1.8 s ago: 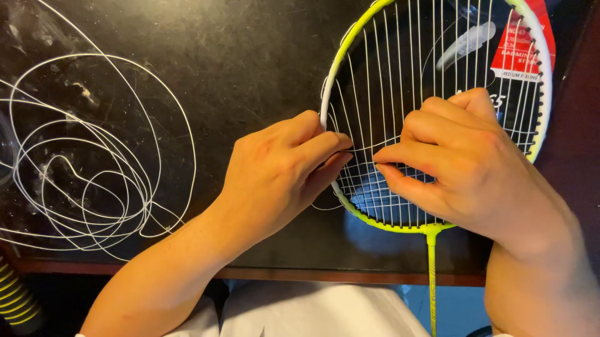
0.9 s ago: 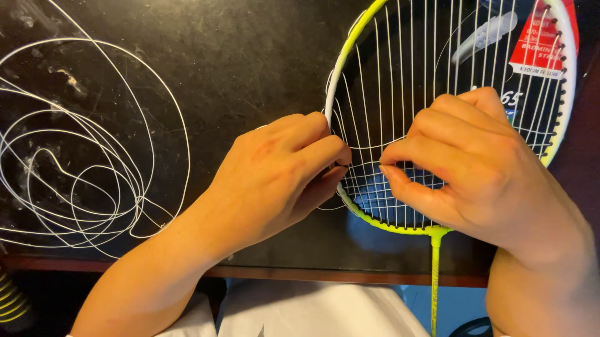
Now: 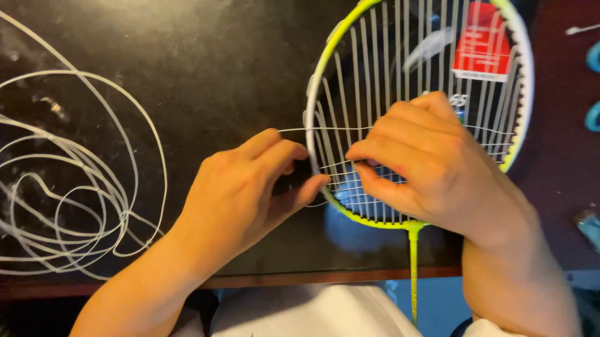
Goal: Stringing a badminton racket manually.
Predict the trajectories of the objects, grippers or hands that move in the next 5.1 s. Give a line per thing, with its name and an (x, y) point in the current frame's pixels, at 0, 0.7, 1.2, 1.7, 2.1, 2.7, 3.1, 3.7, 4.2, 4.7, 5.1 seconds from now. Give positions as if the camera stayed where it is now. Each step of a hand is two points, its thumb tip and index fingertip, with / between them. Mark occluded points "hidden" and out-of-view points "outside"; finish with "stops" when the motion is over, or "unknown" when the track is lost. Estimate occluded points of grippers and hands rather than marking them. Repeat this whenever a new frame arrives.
yellow and white partly strung badminton racket: (418, 103) (425, 112) (438, 109) (428, 116) (424, 119) (435, 130) (426, 126) (421, 129) (424, 131) (422, 132) (428, 124)
long white racket string: (75, 183) (115, 182) (115, 182) (115, 182) (115, 182) (57, 185) (54, 182) (55, 176) (57, 176) (65, 170) (57, 182)
left hand: (319, 180)/(300, 160) (320, 159)/(303, 150) (329, 145)/(324, 118) (303, 181)/(309, 156) (308, 190)/(310, 164) (311, 192)/(318, 172) (312, 189)/(318, 172) (313, 192)/(321, 172) (311, 188)/(318, 175) (309, 181)/(323, 174) (313, 179)/(325, 172)
right hand: (358, 171)/(361, 157) (560, 148)/(561, 136) (549, 195)/(537, 190) (578, 203)/(565, 182) (550, 169)/(542, 168) (562, 186)/(546, 191) (585, 158)/(578, 164) (537, 145)/(533, 147) (549, 160)/(549, 155) (570, 154)/(560, 156) (549, 163)/(522, 158)

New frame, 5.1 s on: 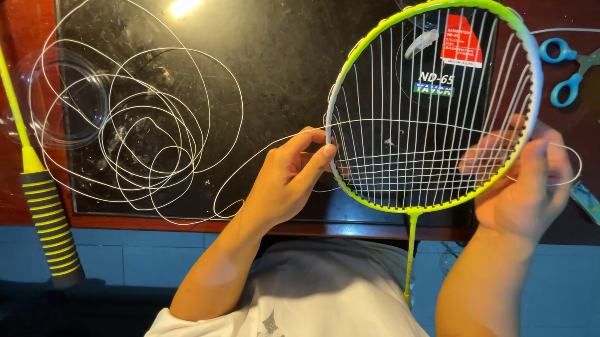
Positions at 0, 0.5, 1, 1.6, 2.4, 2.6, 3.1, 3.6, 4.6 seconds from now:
yellow and white partly strung badminton racket: (431, 108) (438, 107) (439, 108) (441, 106) stops
left hand: (332, 150)/(341, 147) (346, 203)/(354, 195) (343, 206)/(346, 197) (340, 209)/(347, 195) (343, 208)/(350, 194) (344, 207)/(349, 195) (351, 200)/(356, 192) (351, 199)/(357, 189) (348, 191)/(351, 182)
right hand: (540, 145)/(517, 143) (537, 130)/(511, 135) (535, 129)/(512, 134) (540, 127)/(516, 129) stops

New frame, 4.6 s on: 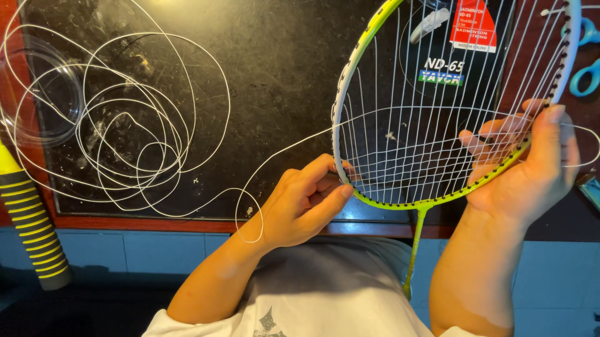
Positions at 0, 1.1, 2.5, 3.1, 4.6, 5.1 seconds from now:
yellow and white partly strung badminton racket: (453, 96) (412, 85) (418, 81) (432, 92) (444, 97) (442, 94)
long white racket string: (124, 115) (149, 114) (134, 96) (127, 96) (140, 94) (149, 96)
left hand: (347, 188)/(351, 179) (329, 157)/(329, 165) (325, 156)/(328, 151) (330, 163)/(339, 142) (328, 192)/(325, 184) (328, 164)/(304, 176)
right hand: (556, 119)/(529, 119) (566, 122)/(583, 103) outside (558, 97)/(527, 107) (544, 91)/(529, 95) (551, 93)/(532, 101)

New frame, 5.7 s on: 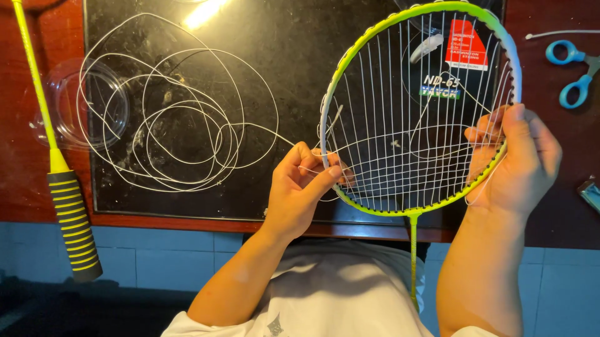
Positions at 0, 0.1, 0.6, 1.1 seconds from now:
left hand: (334, 170)/(309, 172) (328, 166)/(309, 169) (344, 189)/(310, 173) (344, 185)/(311, 171)

